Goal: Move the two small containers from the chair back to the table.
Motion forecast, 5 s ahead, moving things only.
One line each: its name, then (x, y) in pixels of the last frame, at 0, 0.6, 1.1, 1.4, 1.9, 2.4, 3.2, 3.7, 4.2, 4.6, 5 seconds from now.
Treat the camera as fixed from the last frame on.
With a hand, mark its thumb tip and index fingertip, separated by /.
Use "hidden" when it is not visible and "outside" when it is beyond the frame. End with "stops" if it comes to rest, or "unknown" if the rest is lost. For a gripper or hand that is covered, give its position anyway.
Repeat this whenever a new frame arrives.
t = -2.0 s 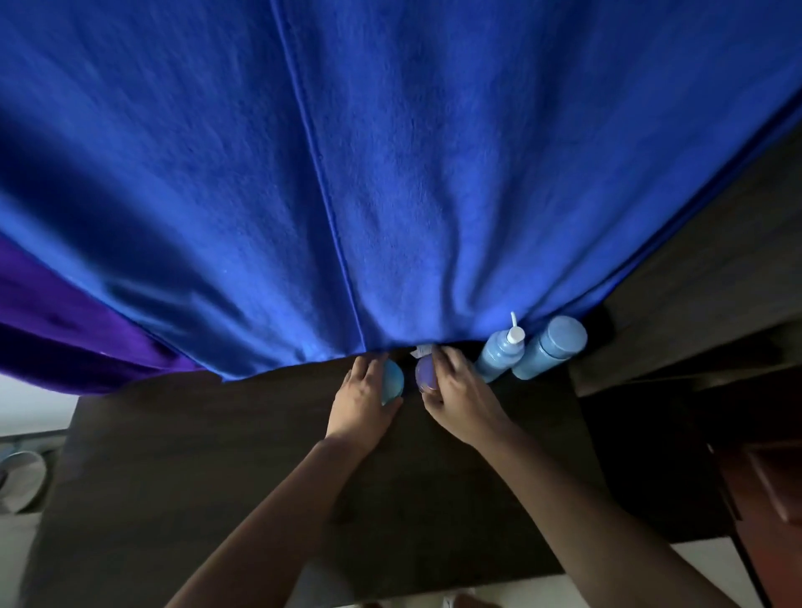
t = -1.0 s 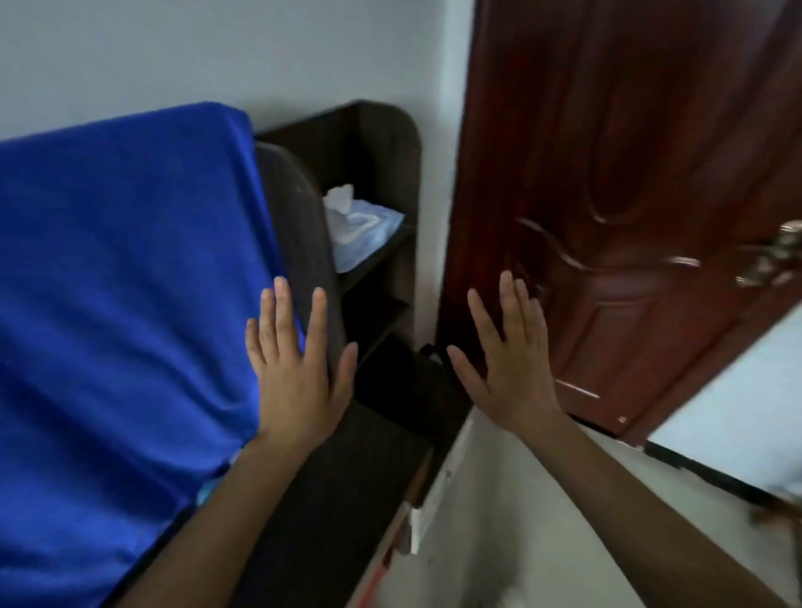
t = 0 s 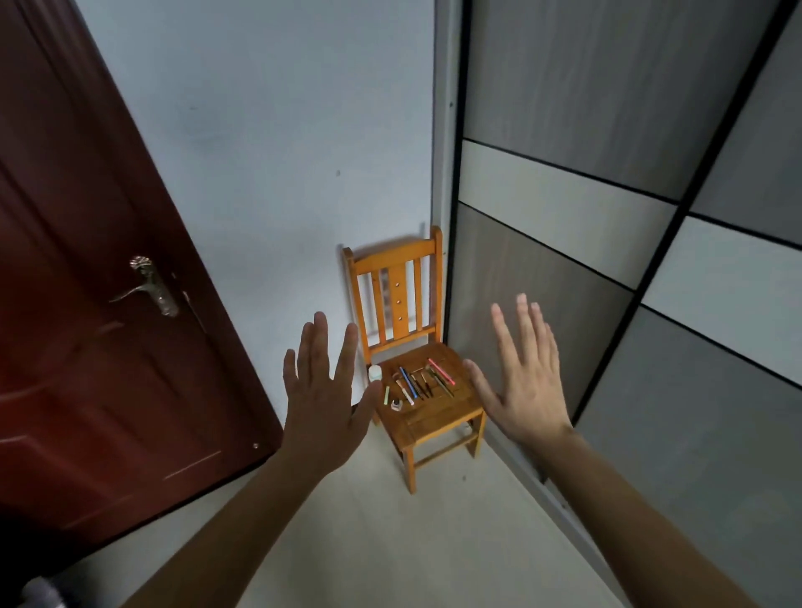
small white jar: (375, 374) (375, 374) (375, 374) (375, 374) (375, 374) (375, 373) (319, 317) outside hidden hidden hidden
small square glass bottle with black cap: (396, 405) (396, 405) (396, 405) (396, 405) (396, 405) (398, 401) (358, 290) (126, 487) outside hidden hidden
left hand: (377, 378)/(351, 330) (368, 280)/(351, 254) (401, 290)/(381, 281) (409, 330)/(388, 323) (387, 368)/(370, 363) (382, 372)/(369, 366) (333, 308)/(307, 303) outside unknown
right hand: (469, 358)/(499, 304) (417, 260)/(431, 230) (436, 276)/(439, 258) (434, 310)/(437, 294) (399, 387)/(400, 377) (395, 403)/(395, 396) (359, 299)/(347, 285) (142, 504)/(91, 491) outside unknown

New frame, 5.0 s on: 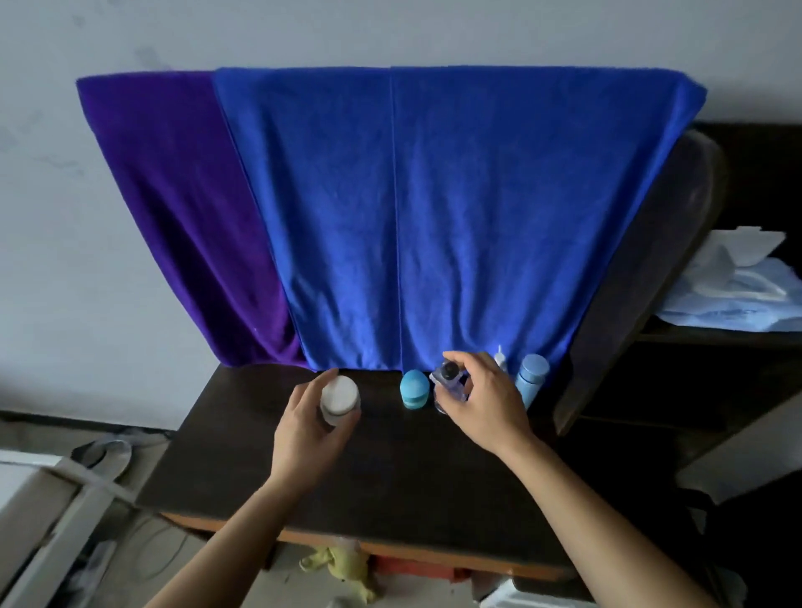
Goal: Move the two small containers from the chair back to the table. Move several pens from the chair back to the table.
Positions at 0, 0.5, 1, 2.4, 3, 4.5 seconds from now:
small white jar: (338, 400) (332, 380) (344, 385) hidden hidden hidden
small square glass bottle with black cap: (450, 379) (382, 379) (372, 386) hidden hidden hidden
left hand: (358, 410)/(338, 374) (343, 390)/(336, 366) (345, 399)/(339, 373) unknown
right hand: (437, 387)/(444, 356) (378, 392)/(383, 373) (374, 399)/(380, 376) unknown

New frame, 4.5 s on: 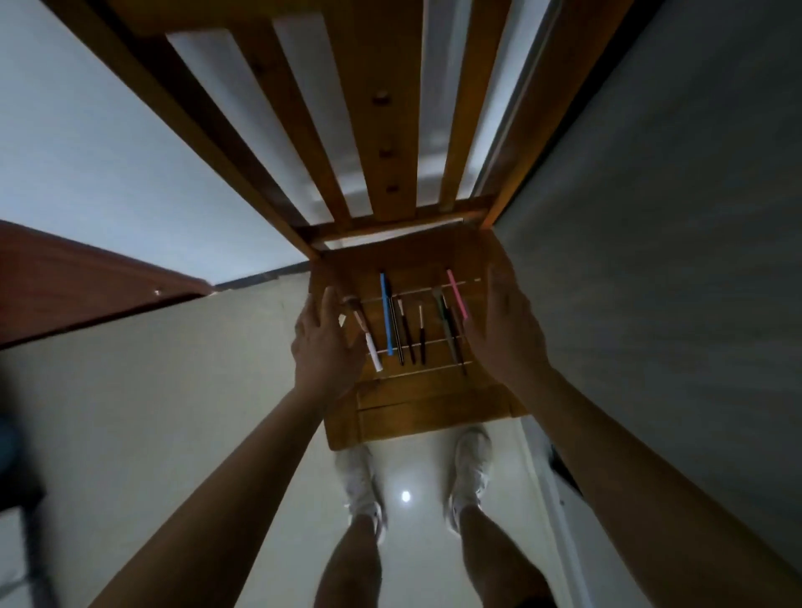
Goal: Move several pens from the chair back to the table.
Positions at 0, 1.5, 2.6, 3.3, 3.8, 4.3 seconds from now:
short mint green tube: hidden (352, 345) hidden hidden hidden outside
white-handled makeup brush: (366, 335) (359, 333) hidden hidden hidden outside
pink pen: (459, 298) (462, 311) hidden hidden hidden outside
short brown cosmetic pencil: hidden (471, 327) hidden hidden hidden outside
left hand: (367, 326)/(330, 282) (362, 343)/(350, 344) unknown
right hand: (462, 315)/(494, 264) (465, 336)/(468, 331) unknown

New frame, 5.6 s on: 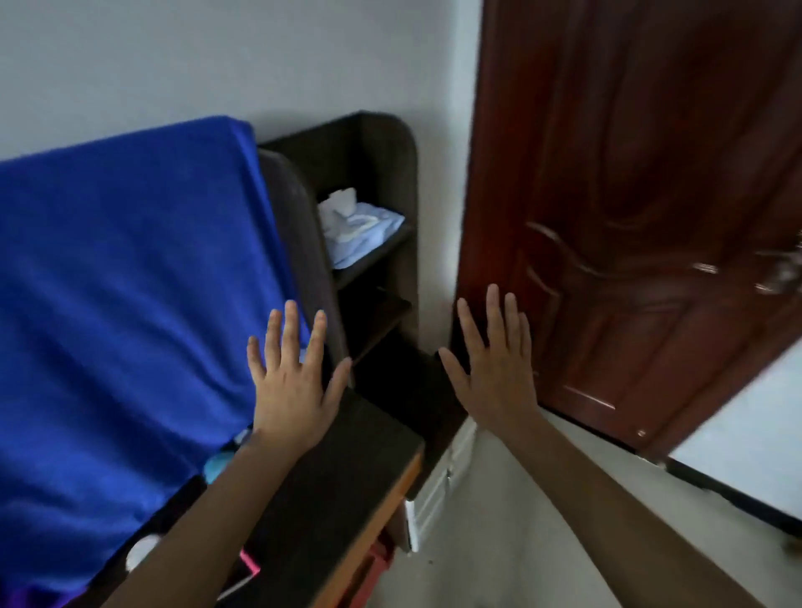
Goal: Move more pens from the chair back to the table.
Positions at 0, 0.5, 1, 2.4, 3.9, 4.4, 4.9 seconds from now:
left hand: (344, 362)/(319, 320) outside outside outside outside outside outside
right hand: (447, 348)/(467, 301) outside unknown

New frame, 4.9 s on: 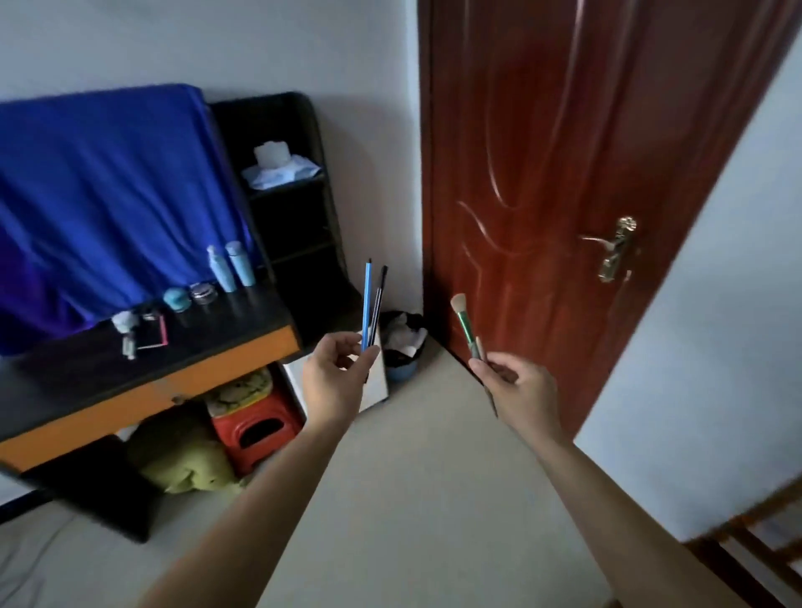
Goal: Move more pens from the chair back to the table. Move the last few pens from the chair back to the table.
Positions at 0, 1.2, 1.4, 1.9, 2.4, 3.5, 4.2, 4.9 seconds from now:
blue pen: (366, 307) (136, 281) (155, 290) (188, 321) (198, 321) stops
thin black cosmetic pencil: (377, 310) (148, 289) (165, 298) (193, 318) (191, 327) stops
green-handled makeup brush: (472, 345) (195, 280) (203, 287) (214, 318) stops
short tan cosmetic pencil: (481, 352) (199, 277) (205, 285) (218, 314) stops
left hand: (375, 348)/(362, 343) (148, 295)/(138, 296) (164, 303)/(155, 302) (190, 326)/(184, 326) (154, 273)/(136, 266) (420, 359)/(451, 325) (783, 471)/outside outside
right hand: (474, 365)/(479, 361) (192, 280)/(199, 283) (197, 286)/(205, 290) (210, 313)/(221, 315) (213, 265)/(224, 254) (452, 457)/(511, 465) outside outside

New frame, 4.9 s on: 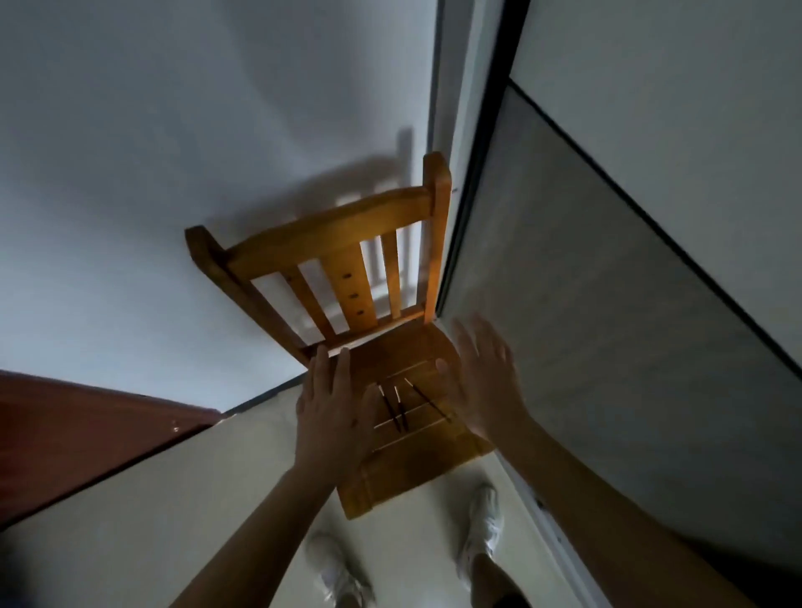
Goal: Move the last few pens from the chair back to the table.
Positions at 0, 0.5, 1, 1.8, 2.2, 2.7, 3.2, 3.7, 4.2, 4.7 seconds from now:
small black brush with silver tip: (390, 409) (390, 409) (361, 413) (284, 431) outside hidden hidden hidden hidden hidden
short black eyeshadow brush: (401, 407) (401, 407) (402, 406) (356, 407) (3, 602) hidden hidden hidden outside outside
long thin black liner brush: (427, 400) (427, 400) (411, 410) (369, 418) (66, 590) hidden hidden hidden outside outside
left hand: (372, 384)/(347, 343) (390, 412)/(366, 401) (357, 424)/(357, 416) (288, 446)/(280, 443) outside unknown
right hand: (440, 354)/(453, 319) (413, 407)/(428, 386) (404, 410)/(407, 406) (350, 414)/(354, 406) outside/(11, 604) unknown

